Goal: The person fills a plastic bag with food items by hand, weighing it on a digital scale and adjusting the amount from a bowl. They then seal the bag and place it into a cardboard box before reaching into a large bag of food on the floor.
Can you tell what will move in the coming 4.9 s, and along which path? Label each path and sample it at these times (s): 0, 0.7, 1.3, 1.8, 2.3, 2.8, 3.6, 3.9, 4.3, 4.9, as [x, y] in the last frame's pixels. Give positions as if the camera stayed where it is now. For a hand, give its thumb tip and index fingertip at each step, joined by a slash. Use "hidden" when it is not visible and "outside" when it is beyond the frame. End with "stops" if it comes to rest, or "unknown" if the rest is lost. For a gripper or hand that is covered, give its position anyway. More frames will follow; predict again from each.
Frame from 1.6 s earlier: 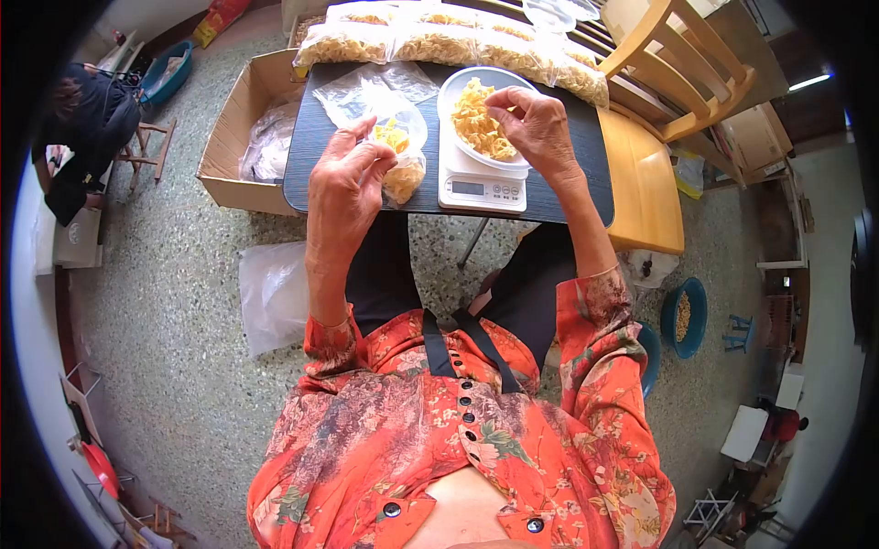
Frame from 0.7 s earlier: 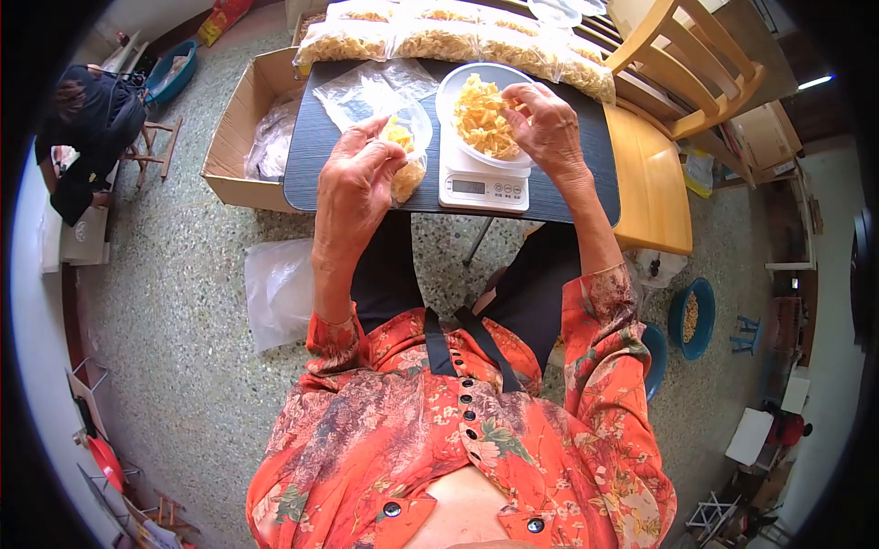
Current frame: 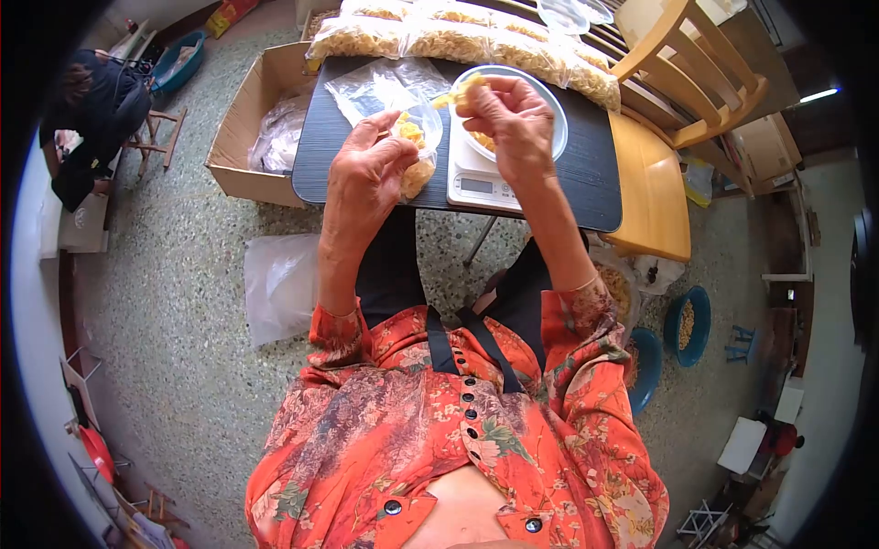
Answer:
clear plastic bag of yellow food strips: [415, 151] [403, 164] [412, 154] [416, 152] [416, 154] [416, 153] [413, 155] [413, 157] [406, 155] [406, 157]
clump of yellow food strips: hidden hidden hidden hidden hidden [523, 95] [534, 63] [427, 96] [402, 126] hidden
left hand: [411, 156]/[415, 145] [391, 149]/[393, 130] [397, 152]/[401, 142] [402, 153]/[404, 141] [401, 153]/[407, 143] [404, 154]/[409, 143] [408, 155]/[411, 143] [410, 155]/[413, 142] [400, 153]/[402, 138] [393, 152]/[398, 142]
right hand: [474, 85]/[476, 84] [388, 142]/[399, 148] [515, 104]/[515, 93] [503, 113]/[500, 101] [521, 97]/[519, 92] [534, 97]/[533, 93] [548, 74]/[544, 66] [446, 103]/[445, 101] [426, 128]/[415, 121] [397, 181]/[394, 141]

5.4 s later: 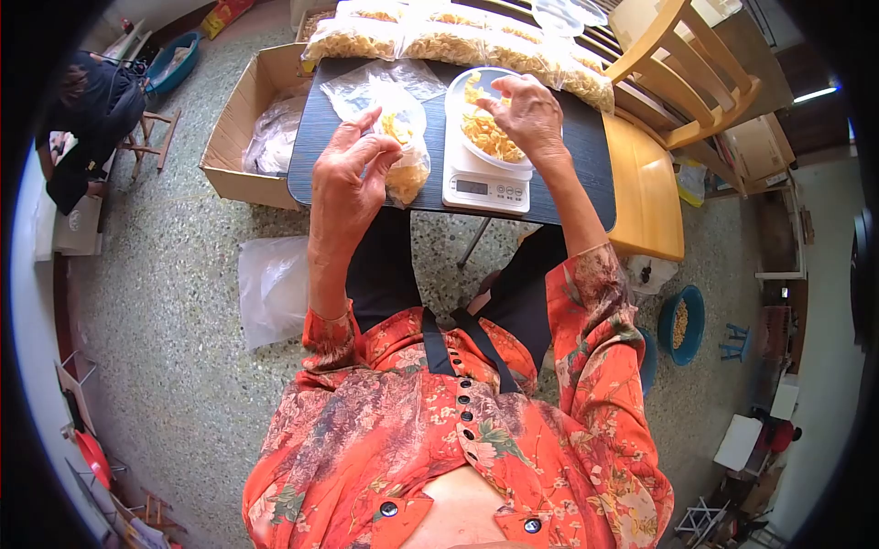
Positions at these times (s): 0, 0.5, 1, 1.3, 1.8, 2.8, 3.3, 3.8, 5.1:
clear plastic bag of yellow food strips: [404, 154] [404, 155] [410, 155] [411, 157] [400, 165] [412, 159] [418, 137] [418, 139] [411, 147]
clump of yellow food strips: hidden [483, 89] [511, 88] [412, 118] hidden hidden hidden hidden hidden
clump of yellow food strips: hidden hidden hidden hidden hidden hidden hidden [499, 112] [405, 124]
left hand: [393, 152]/[396, 144] [395, 153]/[398, 145] [408, 155]/[413, 144] [410, 156]/[412, 143] [392, 152]/[396, 139] [403, 152]/[403, 141] [413, 137]/[415, 125] [414, 146]/[417, 135] [415, 150]/[417, 134]
right hand: [477, 101]/[497, 87] [480, 98]/[490, 91] [522, 83]/[513, 88] [419, 121]/[422, 104] [410, 178]/[399, 149] [490, 130]/[491, 110] [493, 140]/[491, 125] [500, 127]/[507, 120] [422, 140]/[426, 138]

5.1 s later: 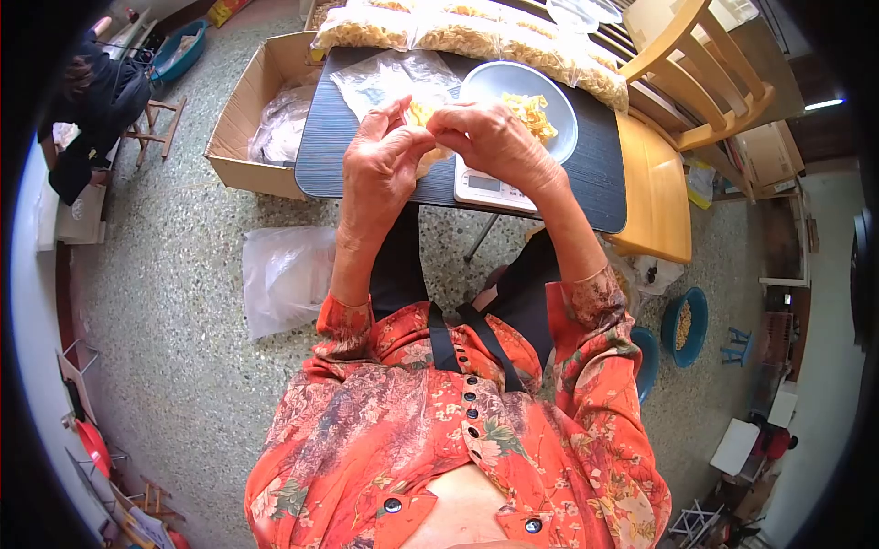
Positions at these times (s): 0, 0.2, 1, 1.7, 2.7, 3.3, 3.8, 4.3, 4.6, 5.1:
right hand: [436, 134]/[440, 131] [420, 122]/[424, 120] [514, 121]/[510, 107] [516, 113]/[515, 105] [456, 85]/[459, 84] [412, 129]/[407, 131] [470, 106]/[467, 97] [490, 134]/[489, 115] [490, 127]/[490, 119] [539, 89]/[537, 84]

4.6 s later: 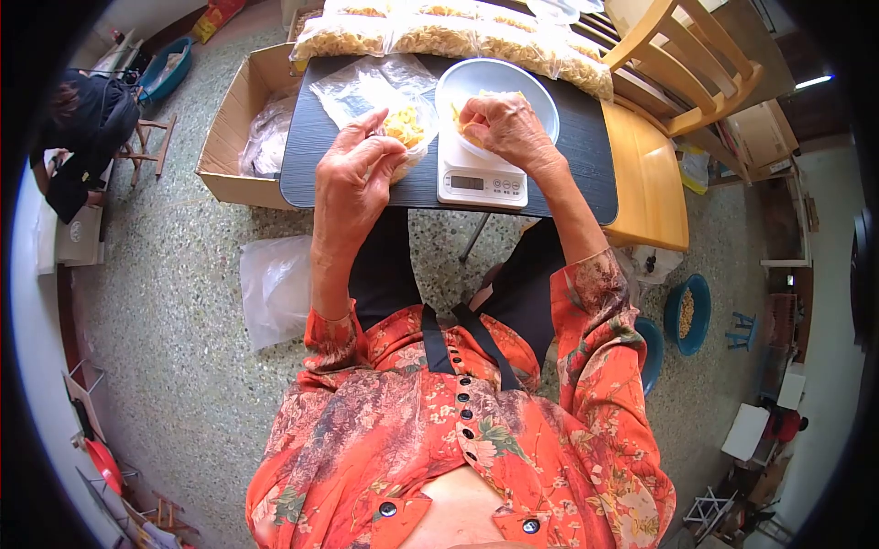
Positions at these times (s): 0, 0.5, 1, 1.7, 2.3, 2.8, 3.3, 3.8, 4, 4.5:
clear plastic bag of yellow food strips: [407, 136] [407, 136] [406, 133] [397, 141] [396, 135] [398, 135] [397, 135] [399, 135] [383, 145] [367, 137]
clump of yellow food strips: hidden hidden hidden hidden hidden hidden hidden [433, 93] [380, 116] hidden
left hand: [395, 155]/[400, 145] [401, 156]/[407, 146] [406, 157]/[411, 145] [400, 156]/[407, 142] [395, 155]/[395, 143] [395, 156]/[401, 146] [391, 154]/[396, 144] [396, 154]/[401, 141] [379, 152]/[382, 141] [338, 107]/[332, 98]
right hand: [469, 126]/[468, 118] [515, 83]/[513, 79] [524, 82]/[524, 77] [401, 129]/[396, 126] [474, 93]/[476, 87] [485, 117]/[474, 103] [496, 96]/[496, 89] [437, 86]/[432, 77] [400, 119]/[396, 102] [387, 108]/[396, 95]

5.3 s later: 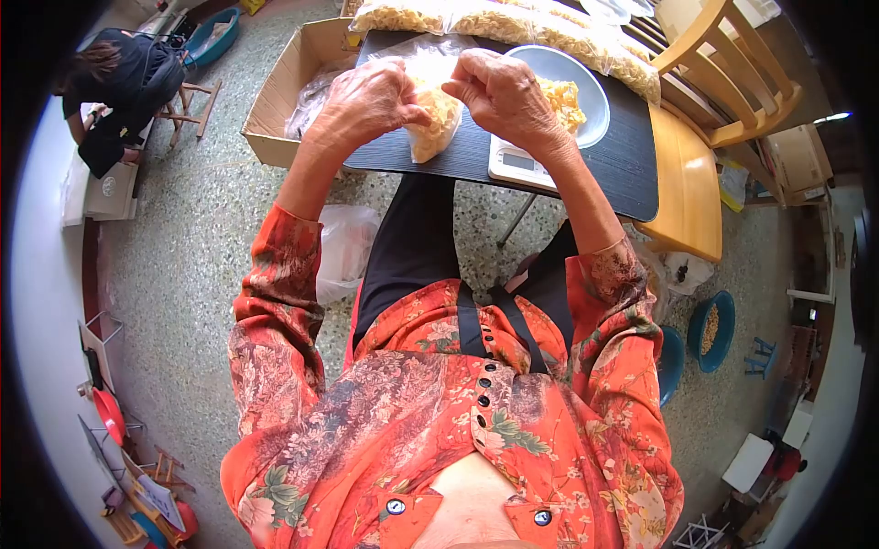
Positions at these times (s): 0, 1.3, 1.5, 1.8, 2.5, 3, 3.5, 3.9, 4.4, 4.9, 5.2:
clear plastic bag of yellow food strips: [433, 113] [439, 115] [442, 113] [448, 109] [471, 107] [473, 108] [473, 110] [467, 117] [441, 122] [453, 115] [459, 107]
clump of yellow food strips: hidden hidden hidden hidden hidden [548, 85] [571, 63] [470, 81] [435, 90] hidden hidden
left hand: [424, 118]/[404, 109] [424, 123]/[428, 111] [430, 121]/[433, 110] [437, 96]/[433, 84] [460, 119]/[468, 102] [460, 118]/[474, 104] [467, 117]/[473, 104] [465, 123]/[471, 111] [441, 120]/[444, 107] [444, 117]/[445, 104] [451, 124]/[454, 113]
right hand: [446, 85]/[464, 79] [462, 102]/[461, 91] [517, 98]/[515, 77] [554, 122]/[544, 102] [535, 126]/[526, 115] [551, 98]/[550, 89] [582, 73]/[573, 67] [475, 72]/[480, 81] [446, 106]/[443, 99] [487, 95]/[458, 92] [559, 90]/[557, 78]

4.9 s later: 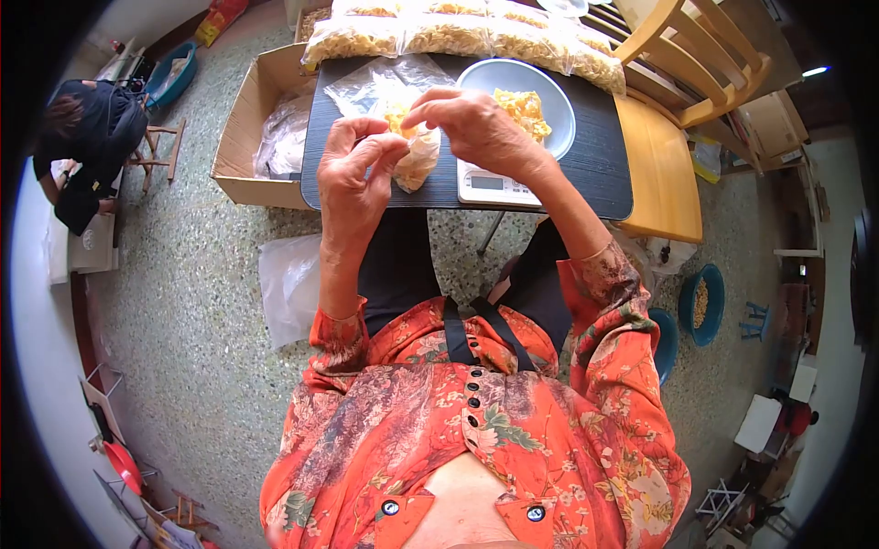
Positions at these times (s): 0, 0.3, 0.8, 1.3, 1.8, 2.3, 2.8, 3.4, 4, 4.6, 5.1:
clear plastic bag of yellow food strips: [412, 148] [417, 140] [421, 136] [417, 135] [419, 136] [417, 145] [411, 147] [407, 139] [412, 147] [425, 133] [422, 134]
clump of yellow food strips: hidden hidden hidden [501, 89] [503, 73] [412, 115] [410, 116] hidden hidden hidden hidden
left hand: [404, 151]/[403, 139] [412, 157]/[413, 146] [416, 161]/[417, 149] [412, 159]/[417, 146] [421, 154]/[424, 140] [415, 155]/[417, 141] [411, 154]/[413, 142] [391, 150]/[387, 138] [409, 142]/[406, 133] [417, 144]/[415, 134] [422, 141]/[423, 130]
right hand: [444, 120]/[415, 122] [516, 101]/[514, 89] [506, 114]/[501, 101] [511, 98]/[510, 91] [522, 76]/[506, 71] [421, 111]/[427, 107] [425, 114]/[430, 100] [424, 89]/[433, 91] [415, 92]/[419, 94] [444, 83]/[445, 87] [528, 127]/[511, 103]

